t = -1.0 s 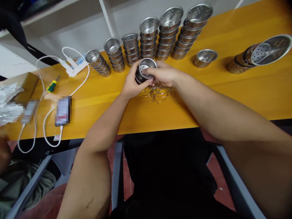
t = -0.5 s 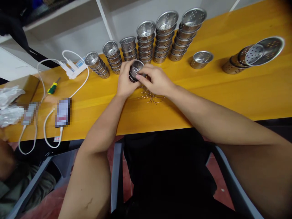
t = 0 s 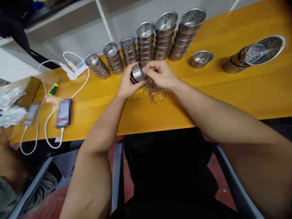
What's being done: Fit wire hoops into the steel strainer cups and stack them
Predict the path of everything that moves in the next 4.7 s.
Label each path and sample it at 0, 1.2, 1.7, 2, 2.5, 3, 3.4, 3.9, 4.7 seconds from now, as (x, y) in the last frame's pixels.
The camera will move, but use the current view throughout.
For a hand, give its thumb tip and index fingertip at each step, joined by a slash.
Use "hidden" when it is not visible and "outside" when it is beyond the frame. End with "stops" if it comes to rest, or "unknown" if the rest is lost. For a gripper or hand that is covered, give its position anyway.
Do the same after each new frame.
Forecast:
perforated steel strainer cup: (138, 72) (135, 71) (142, 71) (137, 57) (127, 33) (128, 38) (126, 41) (126, 41) (127, 37)
left hand: (145, 84)/(139, 64) (142, 76)/(137, 68) (148, 84)/(140, 66) (145, 79)/(138, 65) (146, 80)/(140, 70) (146, 80)/(142, 71) (145, 81)/(141, 71) (148, 85)/(139, 65) (147, 83)/(138, 67)
right hand: (135, 69)/(146, 75) (141, 77)/(154, 76) (138, 83)/(140, 68) unknown

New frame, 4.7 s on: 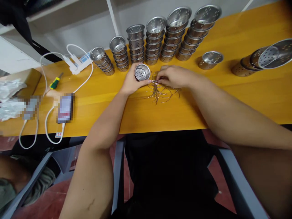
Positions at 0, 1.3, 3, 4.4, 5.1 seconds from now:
perforated steel strainer cup: (142, 73) (150, 75) (106, 34) (116, 39) (114, 36)
perforated steel strainer cup: (211, 60) (211, 60) (211, 60) (211, 60) (204, 60)
left hand: (152, 81)/(144, 65) (156, 90)/(151, 67) (118, 45)/(94, 21) (127, 54)/(110, 26) (150, 84)/(150, 71)
right hand: (155, 83)/(156, 83) (145, 72)/(157, 81) (149, 80)/(155, 82) (149, 79)/(155, 79) (196, 68)/(206, 66)

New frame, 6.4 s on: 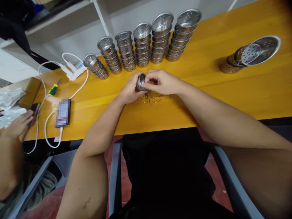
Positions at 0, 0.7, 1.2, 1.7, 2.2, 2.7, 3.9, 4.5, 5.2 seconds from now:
perforated steel strainer cup: (141, 82) (137, 79) (73, 50) (85, 58) (88, 56) (89, 54) stops
perforated steel strainer cup: (259, 51) (259, 51) (259, 51) (259, 51) (259, 51) (259, 51) (258, 51) (193, 35) (133, 73)
left hand: (148, 93)/(145, 75) (142, 90)/(137, 71) (76, 54)/(77, 53) (92, 64)/(83, 56) (102, 63)/(86, 55) (101, 56)/(94, 57) (141, 84)/(138, 70) (143, 88)/(136, 64) (138, 86)/(132, 64)
right hand: (138, 89)/(148, 87) (151, 63)/(158, 72) (144, 85)/(149, 86) (143, 87)/(148, 87) (144, 87)/(148, 87) (143, 88)/(147, 87) (218, 65)/(263, 39) (174, 53)/(186, 26) (134, 89)/(133, 82)

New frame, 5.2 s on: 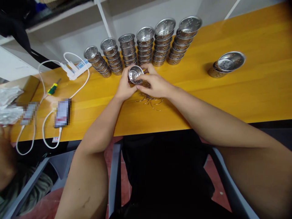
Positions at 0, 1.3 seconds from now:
right hand: (135, 90)/(135, 83) (143, 73)/(149, 78)

